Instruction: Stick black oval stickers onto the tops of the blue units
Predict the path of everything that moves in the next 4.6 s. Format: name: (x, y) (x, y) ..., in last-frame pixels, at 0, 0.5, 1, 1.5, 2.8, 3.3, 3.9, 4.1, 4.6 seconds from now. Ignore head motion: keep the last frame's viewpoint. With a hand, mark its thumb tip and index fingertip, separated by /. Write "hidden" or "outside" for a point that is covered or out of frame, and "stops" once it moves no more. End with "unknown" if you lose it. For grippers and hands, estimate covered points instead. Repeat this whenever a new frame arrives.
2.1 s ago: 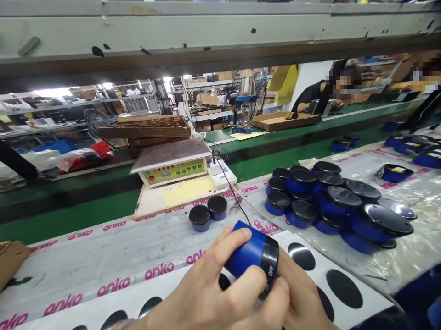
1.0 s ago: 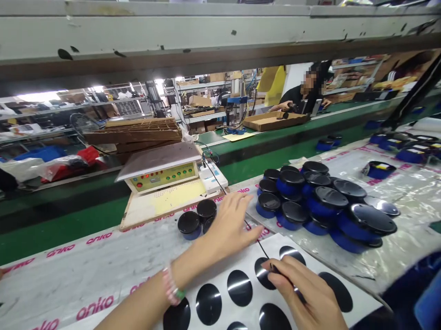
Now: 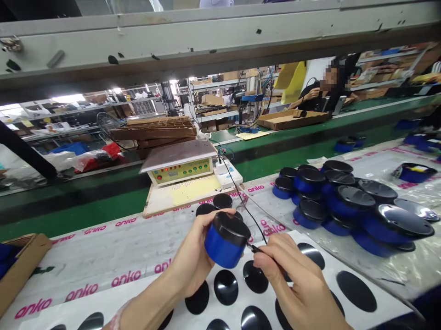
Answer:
black test cable with plug: (255, 248) (253, 230) (248, 219) (262, 236) (253, 203) (293, 239) (292, 237) (273, 243) (273, 248)
blue unit with black top: hidden hidden (230, 220) (230, 220) (218, 217) stops
blue unit with black top: (227, 239) (237, 244) (247, 253) (215, 257) hidden (184, 210) stops
blue unit with black top: (310, 213) (310, 213) (310, 213) (310, 213) (310, 213) (310, 213) (266, 222) (249, 230) (249, 239)
blue unit with black top: (205, 211) (205, 211) (205, 211) (205, 211) (206, 202) stops
left hand: (213, 211)/(231, 212) (259, 272)/(239, 215) (250, 276)/(265, 275) (209, 261)/(213, 227) (209, 205)/(200, 191) (270, 215)/(266, 197) (273, 214)/(277, 211) (262, 238)/(256, 213) (269, 268)/(251, 212)
right hand: (264, 255)/(264, 273) (261, 253)/(248, 246) (264, 270)/(258, 278) (257, 269)/(249, 272) (225, 231)/(223, 223) (315, 255)/(311, 276) (301, 243)/(302, 265) (281, 249)/(288, 277) (269, 252)/(263, 258)

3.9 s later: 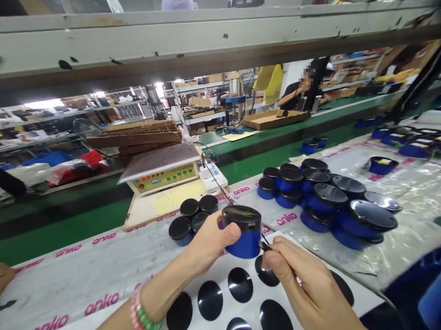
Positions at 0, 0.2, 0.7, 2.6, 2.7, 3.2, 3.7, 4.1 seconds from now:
black test cable with plug: (265, 245) (246, 254) (249, 258) (275, 248) (276, 237) (236, 258) (225, 227) (225, 231)
blue unit with black top: (242, 230) (222, 241) (223, 250) (180, 228) stops
blue unit with black top: (267, 187) (267, 187) (267, 187) (260, 185) (252, 200) (211, 249) (218, 260) (217, 265)
left hand: (240, 225)/(253, 217) (226, 255)/(231, 222) (242, 282)/(223, 223) (278, 192)/(261, 175) (260, 194)/(254, 187) (218, 249)/(216, 222) (220, 292)/(242, 288) (213, 292)/(229, 286)
right hand: (273, 251)/(275, 274) (252, 261)/(260, 291) (246, 262)/(240, 269) (279, 257)/(267, 255) (278, 246)/(267, 243) (242, 267)/(247, 291) (239, 277)/(226, 263) (235, 284)/(236, 299)

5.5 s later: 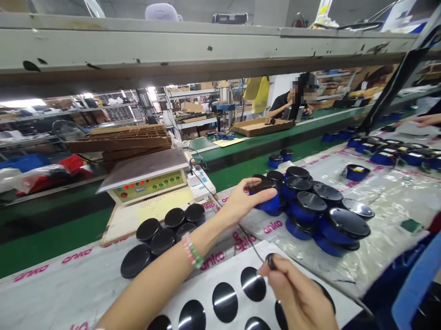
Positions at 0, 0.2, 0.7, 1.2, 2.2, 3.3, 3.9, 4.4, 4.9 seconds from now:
black test cable with plug: (270, 261) (250, 254) (186, 305) (171, 262) (205, 274) (262, 271) (146, 323) (167, 240) (167, 245)
blue unit with black top: (265, 193) (224, 234) (145, 299) (135, 281) (143, 282) (175, 270) stops
blue unit with black top: (308, 207) (308, 207) (308, 207) (308, 207) (308, 207) (223, 236) (131, 288) (118, 294) (120, 294)
left hand: (275, 190)/(263, 182) (221, 219)/(237, 214) outside/(164, 258) (137, 320)/(136, 255) (141, 300)/(146, 260) (218, 232)/(224, 208) outside/(140, 254) outside/(114, 285) (114, 329)/(121, 309)
right hand: (275, 267)/(266, 280) (252, 264)/(260, 291) (186, 319)/outside (162, 297)/(158, 305) (192, 315)/(187, 313) (258, 277)/(249, 278) outside (163, 302)/(154, 303) (156, 312)/(149, 327)

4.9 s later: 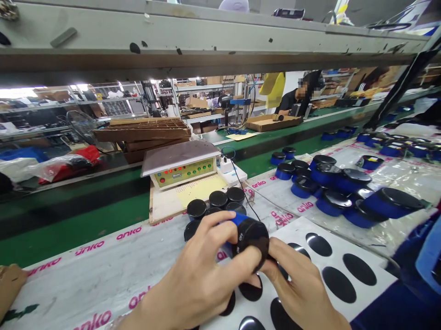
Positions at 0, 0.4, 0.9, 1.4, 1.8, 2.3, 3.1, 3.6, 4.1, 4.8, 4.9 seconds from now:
black test cable with plug: (252, 209) (276, 230) (307, 217) (271, 227) (246, 234) (258, 222) (249, 214) (279, 208) (268, 211) (250, 201) (246, 198)
blue unit with black top: (215, 218) (215, 218) (215, 218) (215, 218) (215, 218) (215, 218) (215, 218) (215, 218) (218, 219) (221, 234) (220, 234)
blue unit with black top: (237, 239) (237, 239) (237, 239) (237, 239) (237, 239) (237, 239) (237, 239) (237, 239) (255, 230) (265, 233) (265, 233)
blue unit with black top: (247, 237) (195, 203) (181, 218) (177, 222) stops
blue unit with black top: (332, 202) (332, 202) (330, 199) (236, 230) (217, 230) (225, 236) (233, 235) (215, 265) (220, 279) stops
left hand: (247, 263)/(257, 245) (203, 213)/(195, 190) (189, 226)/(183, 208) (236, 246)/(236, 205) (208, 213)/(222, 213) (246, 258)/(225, 209) (227, 256)/(245, 258) (211, 276)/(217, 247) (219, 231)/(218, 207) (232, 253)/(225, 214) (228, 237)/(223, 212)
right hand: (262, 256)/(260, 267) (283, 236)/(275, 244) (323, 196)/(338, 198) (248, 240)/(259, 229) (251, 241)/(250, 259) (254, 242)/(249, 253) (255, 253)/(245, 253) (270, 228)/(277, 238) (249, 233)/(263, 234) (240, 221)/(247, 215) (242, 225)/(248, 219)

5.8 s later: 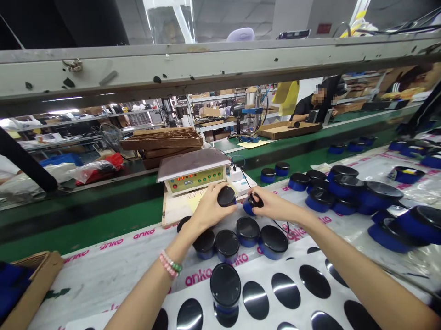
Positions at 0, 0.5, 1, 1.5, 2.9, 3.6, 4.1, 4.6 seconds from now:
black test cable with plug: (254, 198) (237, 196) (236, 212) (243, 190) (236, 267) (236, 269) hidden hidden
blue unit with black top: (226, 197) (217, 211) (215, 232) (119, 256) stops
blue unit with black top: (252, 204) (250, 205) (247, 206) (244, 204) (205, 242) (213, 249) (207, 240) hidden
left hand: (236, 208)/(229, 185) (221, 219)/(219, 196) (214, 242)/(219, 216) (130, 245)/(119, 232) (220, 251)/(198, 216) (216, 255)/(211, 219) (218, 252)/(210, 212) (202, 221)/(198, 206)
right hand: (253, 208)/(252, 202) (224, 228)/(236, 210) (218, 253)/(220, 227) (237, 206)/(240, 201) (220, 215)/(210, 217) (227, 226)/(220, 224) unknown

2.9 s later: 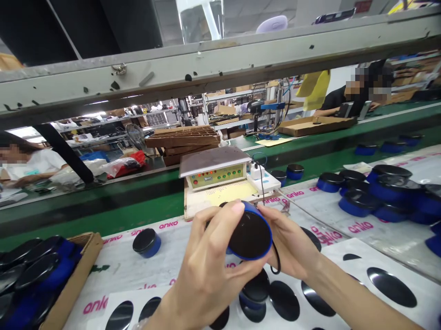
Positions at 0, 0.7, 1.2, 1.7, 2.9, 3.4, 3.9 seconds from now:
black test cable with plug: (276, 261) (274, 264) hidden hidden (299, 199) (297, 203) (314, 205)
blue unit with black top: (227, 208) (227, 208) (227, 211) (227, 213) (249, 209) stops
blue unit with black top: (248, 232) (254, 240) (249, 230) hidden hidden hidden hidden
blue unit with black top: hidden hidden hidden (278, 177) (278, 177) (280, 174) (301, 180)
left hand: (258, 244)/(244, 205) (252, 247)/(256, 210) (253, 246)/(250, 204) (227, 217)/(221, 202) (287, 292)/(271, 262) (275, 265)/(267, 243) (273, 232)/(275, 221)
right hand: (254, 209)/(245, 210) (261, 221)/(253, 218) unknown

